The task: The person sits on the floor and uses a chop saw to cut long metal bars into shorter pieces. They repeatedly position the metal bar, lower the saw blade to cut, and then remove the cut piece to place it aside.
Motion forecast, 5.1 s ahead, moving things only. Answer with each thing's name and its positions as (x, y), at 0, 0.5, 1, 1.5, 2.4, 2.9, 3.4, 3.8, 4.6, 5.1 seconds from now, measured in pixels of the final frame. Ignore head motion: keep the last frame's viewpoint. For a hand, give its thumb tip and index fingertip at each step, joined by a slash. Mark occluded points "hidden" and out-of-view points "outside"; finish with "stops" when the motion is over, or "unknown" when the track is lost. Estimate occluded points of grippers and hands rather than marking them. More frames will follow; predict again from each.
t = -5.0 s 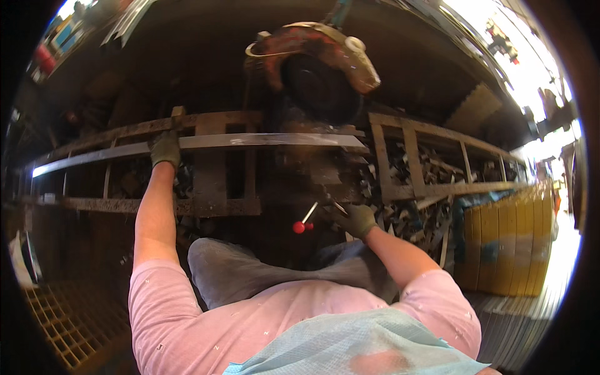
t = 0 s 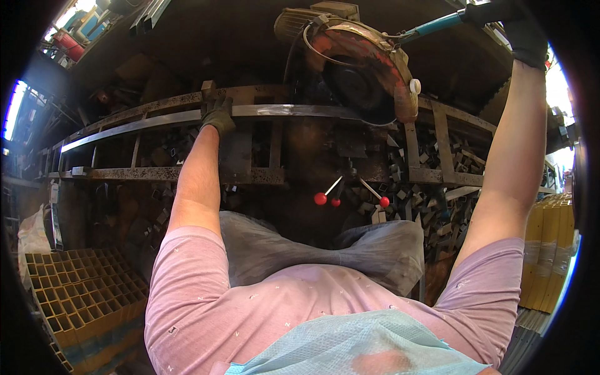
orange chop saw head with blue handle: hidden hidden hidden (367, 75) (368, 74) (365, 74) (366, 77) (356, 57) (342, 42) (342, 42)

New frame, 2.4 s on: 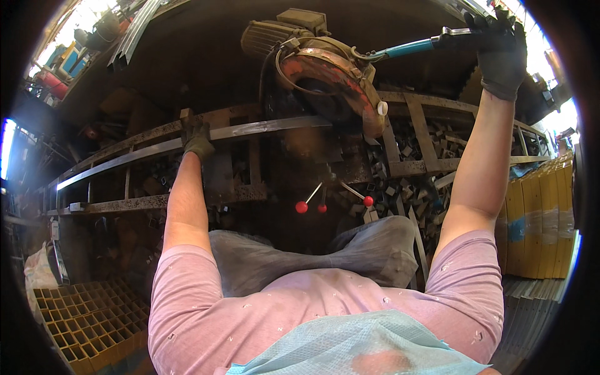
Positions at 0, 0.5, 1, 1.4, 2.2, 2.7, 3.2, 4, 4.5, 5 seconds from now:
long silver square metal tube: (183, 142) (181, 141) (182, 142) (185, 142) (187, 141) (184, 141) (187, 142) (198, 136) (201, 135) (192, 137)
orange chop saw head with blue handle: (330, 80) (330, 80) (332, 82) (315, 64) (298, 52) stops
short silver metal tube offcut: hidden hidden hidden hidden (345, 120) (345, 120) (345, 120) (346, 119) (450, 118) hidden
right hand: (527, 37)/(506, 15) (516, 37)/(501, 23) (515, 48)/(503, 40) unknown

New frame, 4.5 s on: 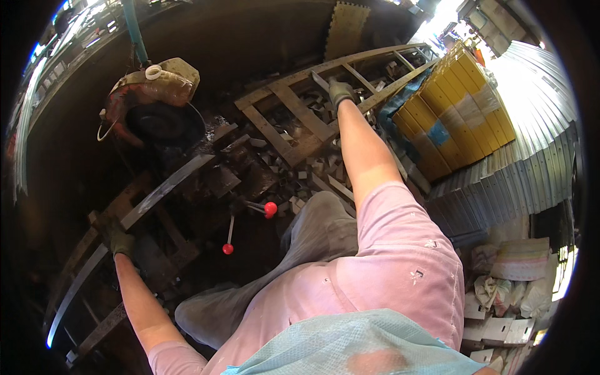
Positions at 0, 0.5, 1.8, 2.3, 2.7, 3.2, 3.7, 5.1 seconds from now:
long silver square metal tube: (117, 228) (111, 234) (115, 309) (134, 264) (171, 206) (205, 205) (133, 206) (18, 194)
left hand: (125, 238)/(113, 215) (122, 230)/(121, 219) (94, 316)/(93, 296) (107, 305)/(101, 273) (225, 238)/(238, 214) (232, 197)/(253, 192) (145, 166)/(164, 165) (182, 347)/(167, 337)
right hand: (329, 79)/(332, 88) (273, 141)/(274, 141) (288, 200)/(278, 174) (401, 156)/(399, 146) (446, 199)/(446, 196) (439, 263)/(432, 252) (407, 282)/(403, 266) (69, 256)/(77, 229)

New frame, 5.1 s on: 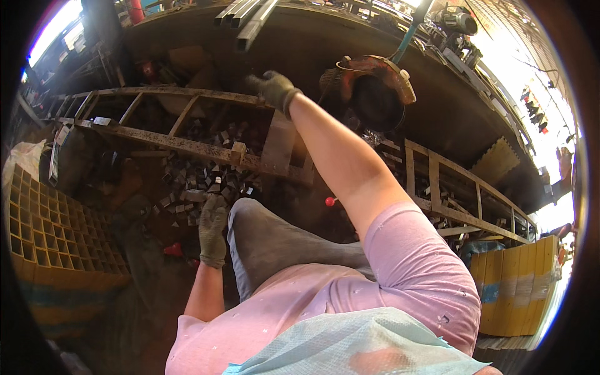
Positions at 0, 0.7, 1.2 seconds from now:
left hand: (221, 209)/(217, 194) (289, 182)/(290, 170) (329, 201)/(329, 190)
right hand: (248, 78)/(262, 80) (432, 283)/(425, 286) (382, 288)/(390, 290)

